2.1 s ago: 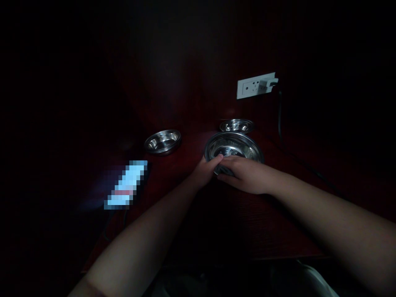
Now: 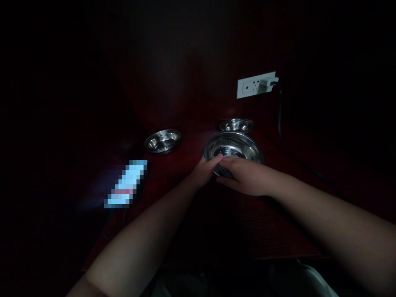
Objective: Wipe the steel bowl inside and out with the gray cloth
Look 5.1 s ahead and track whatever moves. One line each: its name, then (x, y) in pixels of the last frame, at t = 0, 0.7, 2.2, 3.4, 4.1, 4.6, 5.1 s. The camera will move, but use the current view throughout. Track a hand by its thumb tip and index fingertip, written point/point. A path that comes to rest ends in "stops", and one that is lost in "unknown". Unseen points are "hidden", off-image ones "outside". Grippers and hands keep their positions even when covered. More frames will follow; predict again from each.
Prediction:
gray cloth: (224, 171) (224, 171) (225, 174) (229, 166) stops
left hand: (223, 155)/(224, 152) (223, 155)/(224, 153) (224, 155)/(225, 153) (224, 154)/(225, 148) (219, 151)/(218, 144) (221, 152)/(221, 145) (222, 152)/(222, 145)
right hand: (218, 181)/(212, 170) (218, 181)/(212, 170) (218, 186)/(213, 169) (221, 170)/(218, 171) (222, 166)/(225, 172) (221, 168)/(223, 173) (221, 168)/(221, 171)

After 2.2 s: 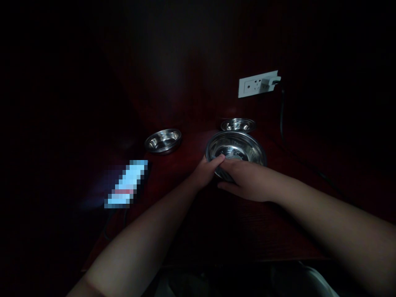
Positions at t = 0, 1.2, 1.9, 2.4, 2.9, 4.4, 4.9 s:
gray cloth: (226, 174) (230, 166) stops
left hand: (225, 155)/(226, 153) (225, 154)/(226, 148) (220, 151)/(219, 144) (222, 152)/(222, 145) (223, 152)/(223, 145) (225, 153)/(225, 147) (225, 153)/(225, 147)
right hand: (219, 186)/(214, 169) (222, 170)/(218, 171) (223, 166)/(226, 172) (222, 169)/(224, 173) (222, 169)/(222, 171) (221, 171)/(219, 171) (221, 172)/(218, 171)

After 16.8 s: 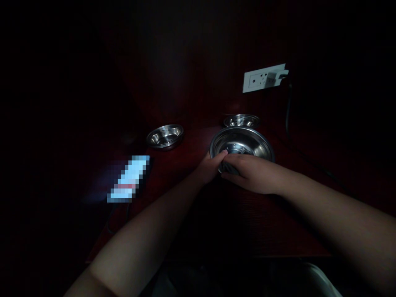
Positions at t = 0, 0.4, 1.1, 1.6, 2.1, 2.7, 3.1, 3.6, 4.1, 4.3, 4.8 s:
right hand: (224, 176)/(219, 169) (224, 176)/(219, 169) (223, 177)/(219, 170) (223, 179)/(219, 170) (222, 181)/(219, 169) (222, 181)/(220, 169) (223, 180)/(219, 168) (224, 174)/(219, 170) (223, 171)/(215, 166) (223, 168)/(214, 166) (225, 167)/(221, 167)

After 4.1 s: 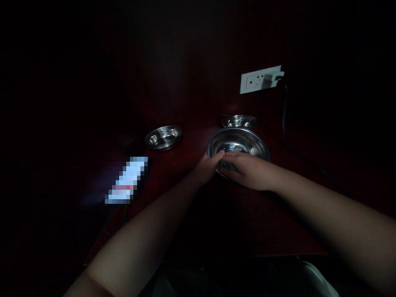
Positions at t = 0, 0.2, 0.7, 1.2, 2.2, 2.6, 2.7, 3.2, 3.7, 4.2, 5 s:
right hand: (221, 171)/(213, 167) (221, 169)/(212, 166) (223, 167)/(219, 167) (222, 172)/(217, 169) (221, 180)/(217, 169) (221, 175)/(216, 169) (221, 175)/(216, 169) (222, 174)/(216, 169) (221, 172)/(223, 173) (221, 167)/(219, 167) (221, 170)/(217, 170)

